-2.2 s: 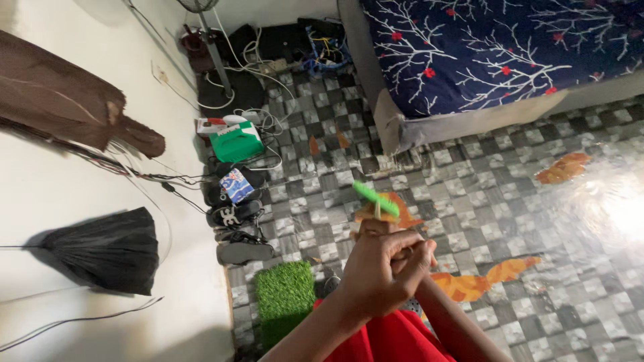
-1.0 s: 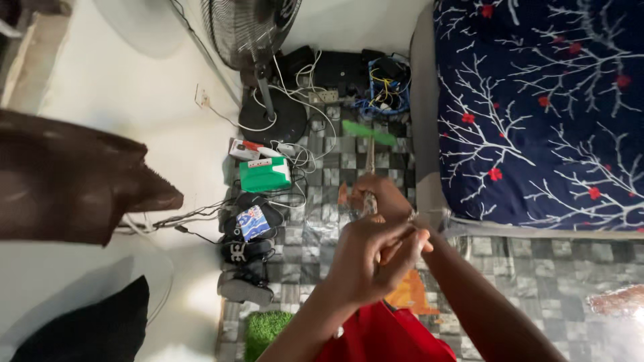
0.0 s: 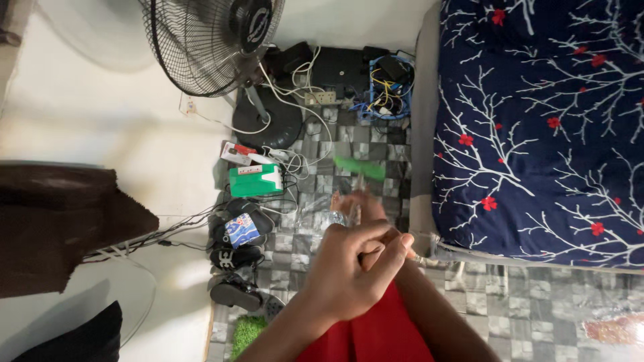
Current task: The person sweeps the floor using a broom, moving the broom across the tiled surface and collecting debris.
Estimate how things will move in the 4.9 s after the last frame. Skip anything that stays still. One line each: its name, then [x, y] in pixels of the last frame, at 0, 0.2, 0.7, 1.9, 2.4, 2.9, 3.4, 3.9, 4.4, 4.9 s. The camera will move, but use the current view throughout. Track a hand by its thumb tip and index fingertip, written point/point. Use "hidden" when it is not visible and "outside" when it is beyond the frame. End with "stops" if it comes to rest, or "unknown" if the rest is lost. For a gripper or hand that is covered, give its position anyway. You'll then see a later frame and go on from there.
green broom with wooden handle: [359, 170] [337, 208] [381, 163] [301, 180] [284, 244] [289, 240] [281, 241] [274, 243] outside [202, 314]
left hand: [404, 247]/[404, 259] [403, 239]/[408, 253] [418, 261]/[418, 262] [330, 269]/[339, 279] [291, 291]/[302, 309] [215, 286]/[242, 300] [252, 332]/[270, 349] outside outside outside
right hand: [374, 221]/[351, 210] [345, 234]/[332, 224] [367, 198]/[367, 202] [305, 224]/[304, 207] [294, 263]/[294, 242] [272, 252]/[270, 234] [273, 301]/[272, 280] [278, 261]/[281, 246] outside/[256, 341] [225, 323]/[229, 306]

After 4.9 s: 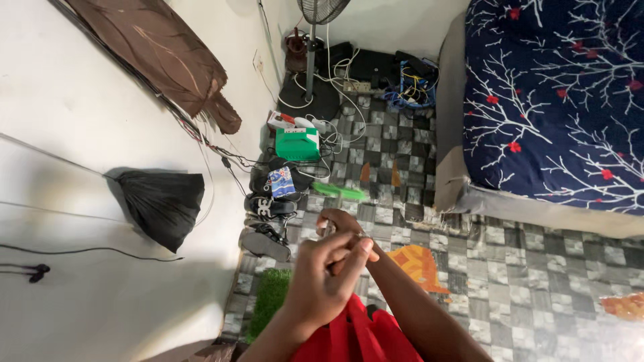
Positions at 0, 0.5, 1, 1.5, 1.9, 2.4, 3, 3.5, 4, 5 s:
green broom with wooden handle: [339, 194] [356, 280] outside [331, 343] outside outside [375, 332] outside [449, 284] [470, 259]
left hand: [367, 243]/[373, 255] outside outside outside outside outside outside outside outside outside
right hand: [319, 236]/[320, 225] [335, 309]/[334, 294] outside/[351, 354] [307, 335]/[317, 333] outside/[296, 356] outside/[303, 353] [334, 334]/[336, 325] [374, 354]/[371, 347] [414, 311]/[412, 303] [415, 296]/[418, 287]

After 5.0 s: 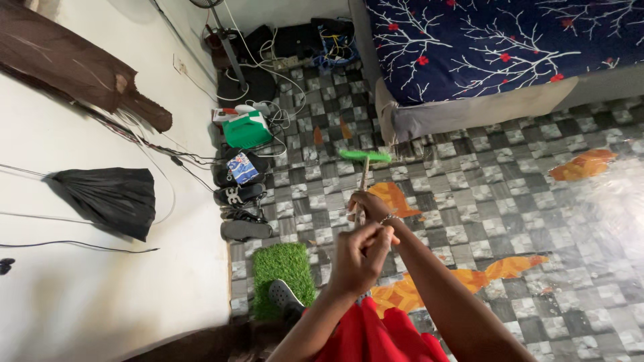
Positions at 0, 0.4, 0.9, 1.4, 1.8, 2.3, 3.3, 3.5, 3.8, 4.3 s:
green broom with wooden handle: [365, 159] [375, 178] [385, 201] [377, 221] [372, 221] [406, 203] [425, 191] [419, 214] [417, 198] [414, 174]
left hand: [387, 231]/[393, 242] [405, 238]/[409, 247] [423, 250]/[426, 256] [407, 240]/[415, 251] [423, 243]/[431, 252] [434, 249]/[432, 254] [439, 243]/[442, 245] [446, 239]/[452, 248] [462, 216]/[475, 231] [441, 231]/[446, 240]
right hand: [351, 218]/[353, 210] [361, 231]/[362, 227] [373, 238]/[370, 232] [373, 239]/[364, 251] [399, 232]/[390, 246] [386, 234]/[387, 237] [403, 217]/[400, 220] [419, 233]/[403, 225] [391, 245]/[393, 223] [394, 220]/[393, 213]

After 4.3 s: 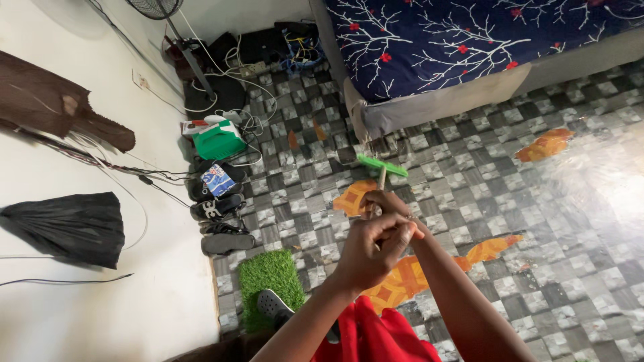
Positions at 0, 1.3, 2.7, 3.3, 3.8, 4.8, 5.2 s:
green broom with wooden handle: [382, 168] [440, 215] [446, 229] [388, 253] [468, 236] [376, 262] [351, 249]
left hand: [409, 227]/[414, 235] [400, 221]/[405, 235] [458, 255]/[465, 266] [513, 289]/[524, 298] [461, 278]/[468, 288] [464, 296]/[479, 302] [390, 282]/[402, 293]
right hand: [367, 214]/[366, 208] [381, 232]/[384, 227] [412, 262]/[397, 244] [419, 282]/[402, 270] [415, 254]/[404, 249] [481, 294]/[488, 296] [365, 262]/[359, 263]

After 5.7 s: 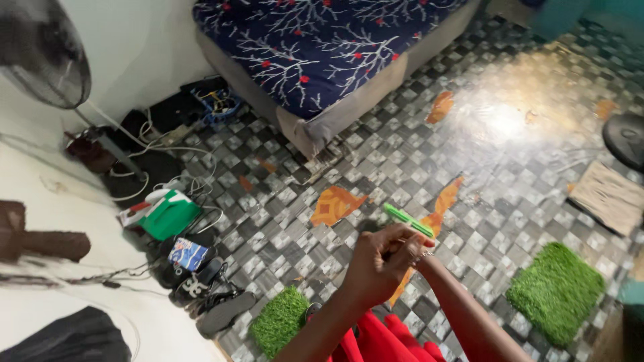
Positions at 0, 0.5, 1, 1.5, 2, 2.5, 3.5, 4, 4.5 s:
green broom with wooden handle: [409, 221] [381, 261] [513, 238] [540, 266] [591, 267] [584, 282] [599, 303] outside outside
left hand: [420, 241]/[429, 245] [477, 301]/[478, 308] [575, 293]/[574, 291] [622, 287]/[611, 294] outside outside outside/[640, 335] outside outside
right hand: [388, 229]/[381, 232] [403, 282]/[381, 276] [470, 265]/[465, 250] [488, 277]/[475, 267] [507, 272]/[493, 264] [505, 295]/[495, 280] [509, 288]/[498, 289] outside outside/[479, 359]

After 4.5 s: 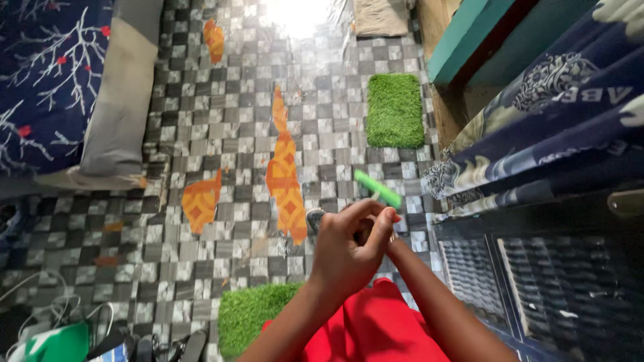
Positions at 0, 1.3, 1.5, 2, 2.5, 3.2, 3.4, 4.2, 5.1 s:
green broom with wooden handle: [377, 190] [478, 280] [459, 220] [471, 177] [463, 244] [345, 197] [347, 242] [222, 217] [256, 273]
left hand: [389, 214]/[392, 219] [535, 289]/[537, 296] [569, 273]/[569, 273] [511, 236]/[513, 240] [594, 263]/[582, 271] [404, 263]/[408, 264] [380, 300]/[389, 302] [242, 301]/[259, 302] [150, 343]/[179, 334]
right hand: [349, 219]/[341, 218] [391, 282]/[380, 269] [421, 243]/[405, 246] [419, 224]/[415, 222] [437, 256]/[424, 257] [351, 242]/[349, 241] [338, 283]/[334, 280] [256, 270]/[247, 260] [232, 303]/[235, 300]

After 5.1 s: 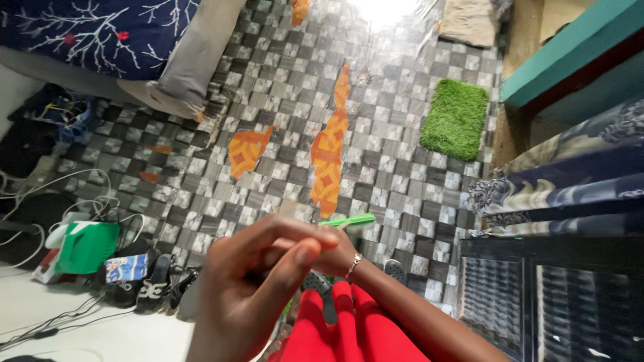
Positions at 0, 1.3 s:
green broom with wooden handle: [346, 222] [323, 211]
left hand: [300, 246]/[317, 248] [230, 212]/[260, 218]
right hand: [289, 248]/[290, 246] [283, 253]/[274, 246]

